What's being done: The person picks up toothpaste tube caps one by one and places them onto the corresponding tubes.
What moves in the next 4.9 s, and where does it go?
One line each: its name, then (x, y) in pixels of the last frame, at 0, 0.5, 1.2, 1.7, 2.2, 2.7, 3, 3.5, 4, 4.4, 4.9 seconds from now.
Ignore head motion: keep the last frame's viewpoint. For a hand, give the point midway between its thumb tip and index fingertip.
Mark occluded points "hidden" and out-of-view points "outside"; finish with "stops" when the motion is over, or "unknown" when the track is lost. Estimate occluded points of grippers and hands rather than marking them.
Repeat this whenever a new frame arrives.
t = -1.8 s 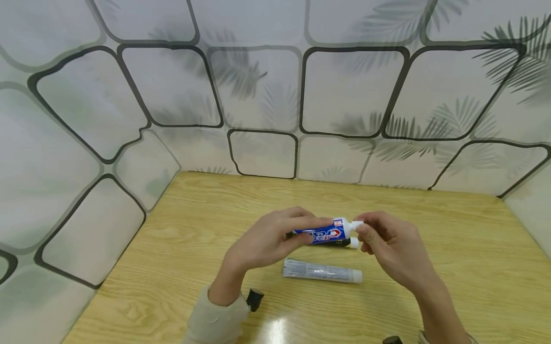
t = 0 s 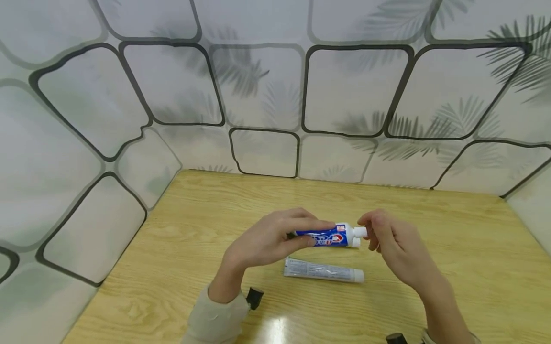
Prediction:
right hand: (364, 223) (359, 235) (357, 233) (357, 232) (354, 231) (353, 229) (357, 228) (359, 236) (350, 239) (356, 239) (354, 237)

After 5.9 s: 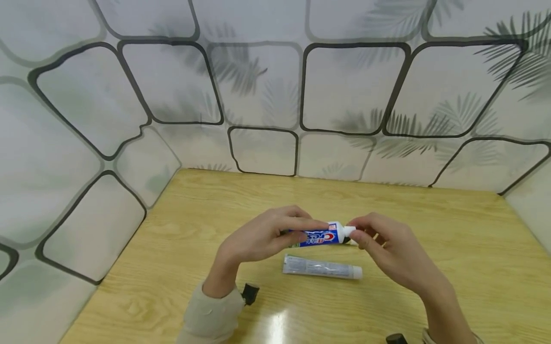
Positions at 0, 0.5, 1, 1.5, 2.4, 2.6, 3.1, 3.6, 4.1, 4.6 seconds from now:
small white toothpaste cap: (350, 231) (349, 231) (350, 232) (348, 231) (349, 223) (350, 225) hidden hidden hidden (362, 224)
right hand: (349, 233) (344, 235) (345, 235) (344, 234) (348, 222) (346, 224) (346, 236) (346, 231) (357, 229) (368, 224)

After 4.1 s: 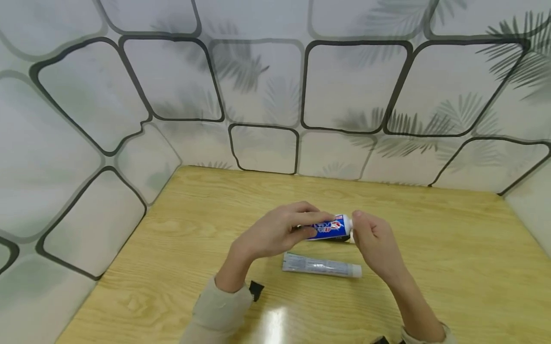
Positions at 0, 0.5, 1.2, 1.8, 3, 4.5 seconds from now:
blue and green Crest toothpaste tube: (314, 229) (314, 229) (330, 215) (323, 195) (320, 204) (321, 206)
small white toothpaste cap: hidden (363, 222) (381, 217) (362, 200) (353, 207) (356, 208)
left hand: (324, 226) (309, 226) (299, 214) (296, 188) (298, 202) (296, 209)
right hand: (357, 227) (369, 223) (378, 216) (362, 203) (352, 206) (343, 216)

